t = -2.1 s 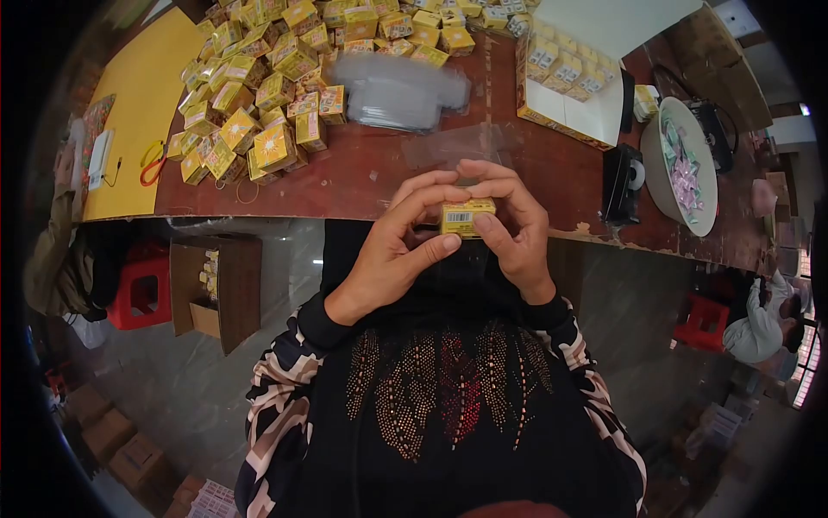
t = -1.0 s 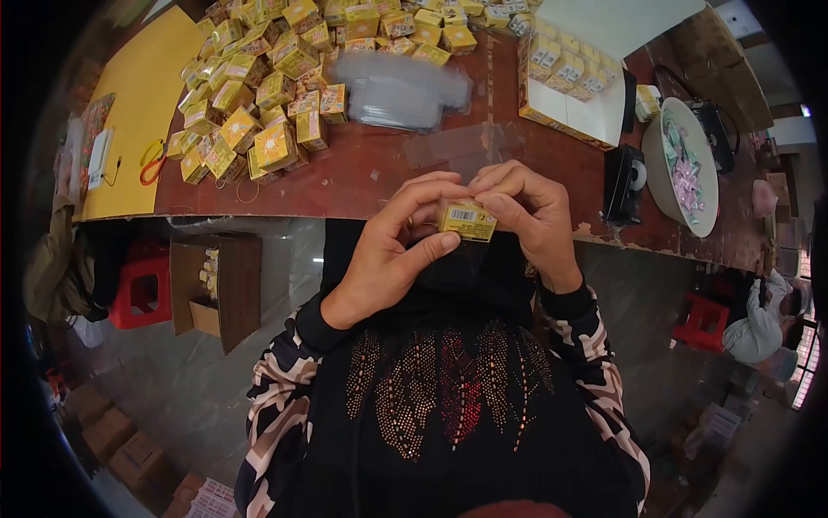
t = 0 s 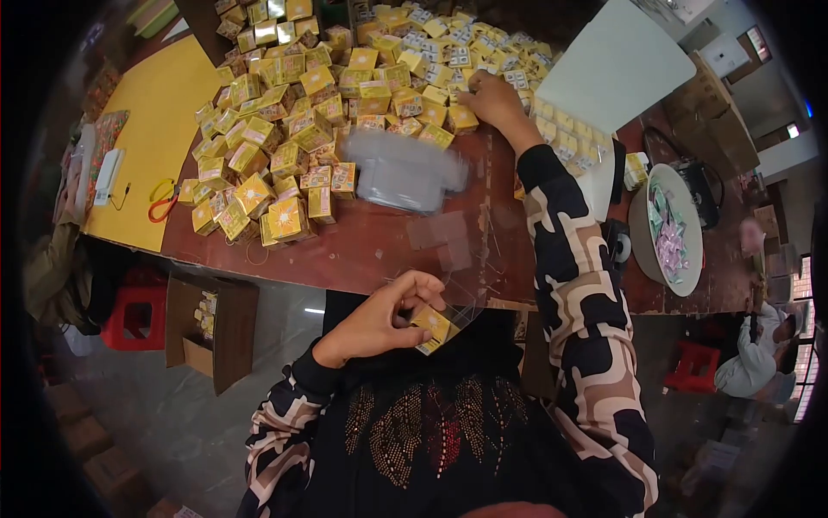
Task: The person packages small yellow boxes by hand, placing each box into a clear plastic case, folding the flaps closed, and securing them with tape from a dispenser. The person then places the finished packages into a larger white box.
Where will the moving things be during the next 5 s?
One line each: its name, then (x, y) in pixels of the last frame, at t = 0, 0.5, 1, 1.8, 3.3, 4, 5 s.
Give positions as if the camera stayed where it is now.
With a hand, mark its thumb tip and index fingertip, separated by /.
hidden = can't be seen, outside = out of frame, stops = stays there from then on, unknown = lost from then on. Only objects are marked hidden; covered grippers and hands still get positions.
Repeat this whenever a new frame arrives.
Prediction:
small yellow printed box: (432, 328) (412, 302) (427, 304) (461, 352) (416, 314) (421, 327) (449, 324)
clear plastic case: (444, 317) (421, 290) (433, 292) (474, 340) (427, 300) (431, 313) (459, 312)
pale yellow keychain toy: (467, 83) (472, 92) (537, 234) (513, 308) (529, 259) (594, 278) (537, 273)
left hand: (428, 338)/(440, 292) (415, 311)/(416, 263) (418, 308)/(428, 252) (442, 351)/(490, 308) (409, 309)/(427, 273) (415, 324)/(433, 278) (448, 324)/(454, 285)
right hand: (461, 96)/(472, 85) (481, 92)/(476, 79) (551, 240)/(537, 210) (502, 324)/(495, 278) (535, 288)/(546, 244) (584, 287)/(619, 270) (539, 286)/(549, 255)

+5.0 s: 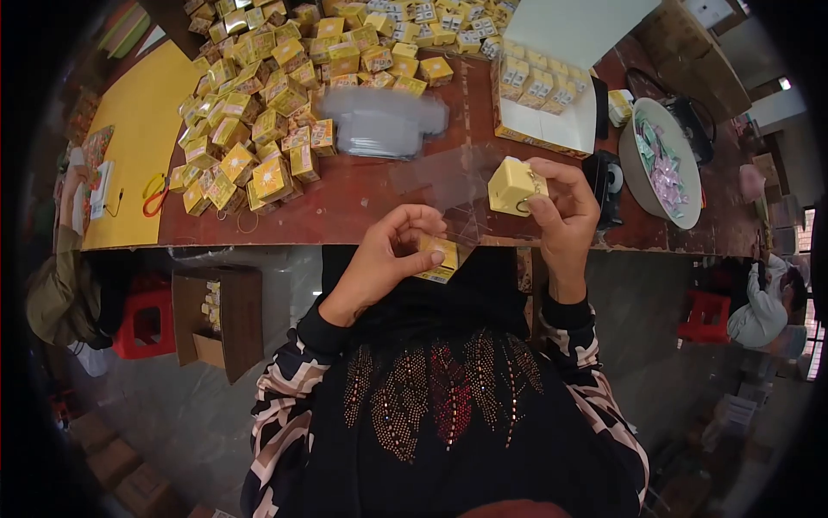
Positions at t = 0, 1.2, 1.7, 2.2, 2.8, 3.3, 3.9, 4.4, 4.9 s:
small yellow printed box: (437, 258) (448, 322) (449, 319) (448, 319) (454, 313) (464, 304) (476, 292) (481, 254) (480, 260)
clear plastic case: (446, 243) (452, 305) (451, 304) (452, 307) (456, 293) (467, 282) (479, 270) (482, 228) (472, 220)
pale yellow keychain toy: (516, 186) (456, 293) (453, 295) (455, 300) (459, 286) (470, 276) (482, 262) (485, 223) (474, 220)
left hand: (436, 257)/(438, 217) (449, 301)/(451, 262) (448, 306)/(447, 282) (450, 287)/(453, 278) (442, 307)/(455, 287) unknown
right hand: (521, 201)/(528, 169) (458, 305)/(464, 274) (467, 304)/(473, 291) (466, 290)/(469, 281) (552, 268)/(555, 247) (617, 211)/(612, 215) (615, 229)/(610, 228) (578, 246)/(589, 216) (493, 243)/(503, 201)

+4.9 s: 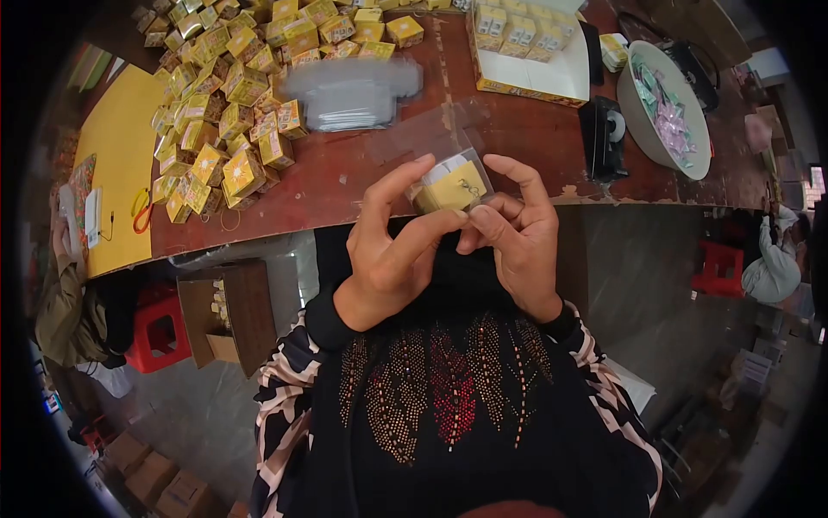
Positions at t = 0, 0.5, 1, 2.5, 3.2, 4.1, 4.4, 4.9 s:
small yellow printed box: (463, 230) (464, 236) (485, 233) (479, 194) (465, 189) (528, 163) (587, 62) (566, 53)
clear plastic case: (450, 186) (464, 206) (477, 233) (473, 196) (461, 196) (527, 136) (591, 51) (569, 45)
pale yellow keychain toy: (452, 186) (463, 194) (458, 236) (450, 202) (440, 213) (528, 119) (594, 43) (571, 38)
left hand: (441, 216)/(452, 210) (454, 229)/(451, 201) (468, 262)/(476, 210) (466, 230)/(456, 178) (453, 228)/(433, 179) (463, 183)/(510, 159) (472, 135)/(480, 69) (484, 119)/(493, 76)
right hand: (476, 210)/(486, 160) (469, 214)/(478, 180) (556, 213)/(559, 153) (590, 201)/(591, 187) (483, 202)/(504, 153) (550, 140)/(534, 95) (597, 63)/(608, 37) (580, 56)/(577, 28)

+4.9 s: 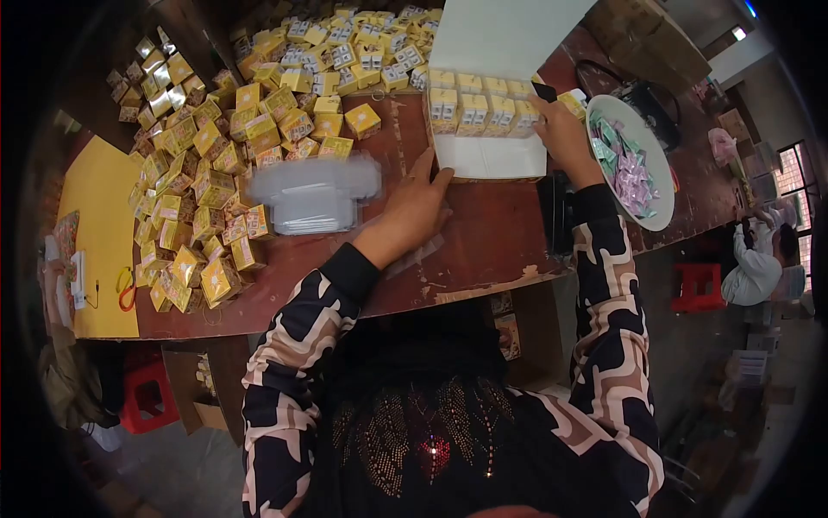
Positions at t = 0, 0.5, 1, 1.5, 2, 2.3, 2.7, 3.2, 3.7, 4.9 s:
clear plastic case: (408, 243) (408, 243) (405, 235) (425, 260) (408, 299) (380, 297) (349, 320) (286, 334) (288, 316) (356, 305)
small yellow printed box: (362, 120) (362, 120) (362, 120) (362, 120) (362, 120) (362, 120) (362, 120) (362, 120) (376, 128) (429, 248)
left hand: (442, 213)/(449, 168) (337, 195)/(337, 148) (412, 252)/(394, 214) (413, 273)/(411, 237) (388, 308)/(400, 263) (365, 312)/(364, 260) (365, 337)/(338, 290) (273, 339)/(289, 309) (262, 312)/(295, 289) (355, 323)/(339, 280)
right hand: (537, 128)/(532, 98) (542, 161)/(551, 124) (465, 270)/(463, 250) (456, 261)/(453, 236) (434, 302)/(423, 288) (412, 333)/(391, 284) (393, 349)/(365, 295) (380, 126)/(371, 106) (381, 141)/(372, 107) (430, 262)/(424, 221)

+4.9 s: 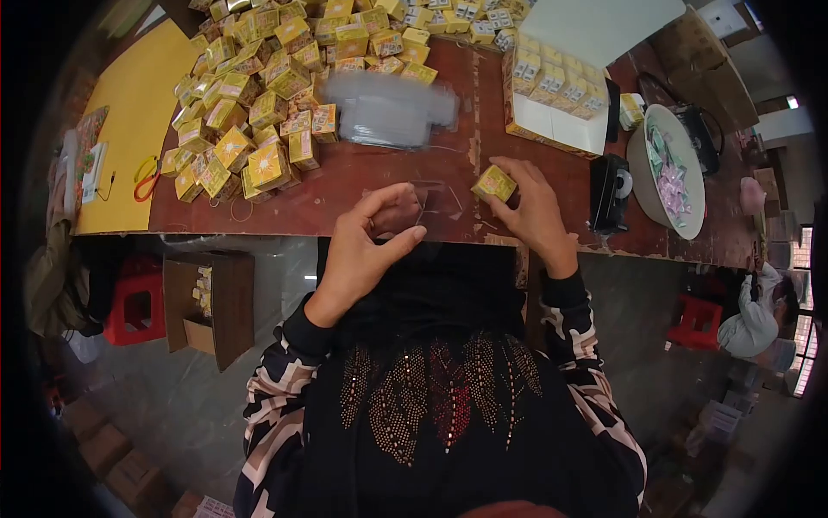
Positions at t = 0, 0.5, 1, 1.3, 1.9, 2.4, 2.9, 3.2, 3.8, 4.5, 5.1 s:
clear plastic case: (427, 211) (428, 219) (442, 210) (447, 231) (445, 225) (446, 233) (425, 215) (447, 238) (413, 217) (423, 239) (420, 236)
small yellow printed box: (494, 185) (460, 191) (443, 201) (448, 222) (445, 218) (449, 223) (420, 204) (422, 251) (408, 236) (415, 254) (412, 252)
pale yellow keychain toy: hidden hidden hidden hidden hidden hidden hidden hidden (463, 12) (505, 183) (516, 174)
left hand: (417, 232)/(408, 187) (430, 243)/(423, 195) (429, 229)/(420, 175) (433, 235)/(438, 198) (438, 238)/(424, 182) (436, 239)/(434, 189) (420, 234)/(406, 179) (427, 271)/(440, 211) (403, 252)/(407, 206) (414, 268)/(414, 218) (413, 263)/(410, 217)
right hand: (493, 198)/(499, 156) (480, 207)/(470, 168) (463, 215)/(473, 158) (454, 224)/(453, 184) (453, 225)/(465, 209) (460, 210)/(464, 208) (454, 242)/(449, 181) (475, 66)/(478, 46) (473, 29)/(469, 0) (521, 182)/(521, 145) (524, 191)/(534, 161)

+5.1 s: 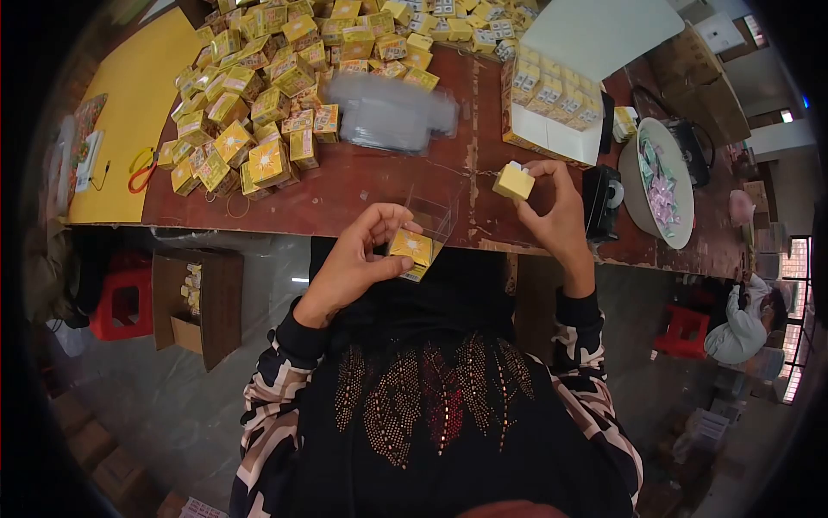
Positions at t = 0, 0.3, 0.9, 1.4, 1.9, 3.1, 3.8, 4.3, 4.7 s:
clear plastic case: (419, 238) (414, 234) (435, 229) (435, 218) (440, 247) (444, 307) (449, 309) (442, 303) (441, 304)
small yellow printed box: (410, 254) (405, 249) (426, 244) (427, 236) (440, 278) (441, 322) stops
pale yellow keychain toy: (514, 181) (523, 180) (494, 181) (455, 193) (439, 241) (445, 299) (452, 302) (443, 294) (442, 297)
left hand: (412, 264)/(410, 219) (409, 260)/(404, 216) (430, 258)/(421, 213) (433, 255)/(421, 206) (440, 279)/(409, 190) (441, 305)/(445, 284) (439, 306)/(450, 286) unknown
right hand: (520, 198)/(531, 169) (536, 195)/(534, 161) (495, 210)/(516, 162) (464, 216)/(479, 173) (452, 266)/(464, 199) (464, 304)/(470, 288) (465, 297)/(468, 289) (457, 305)/(470, 275) (455, 308)/(463, 284)

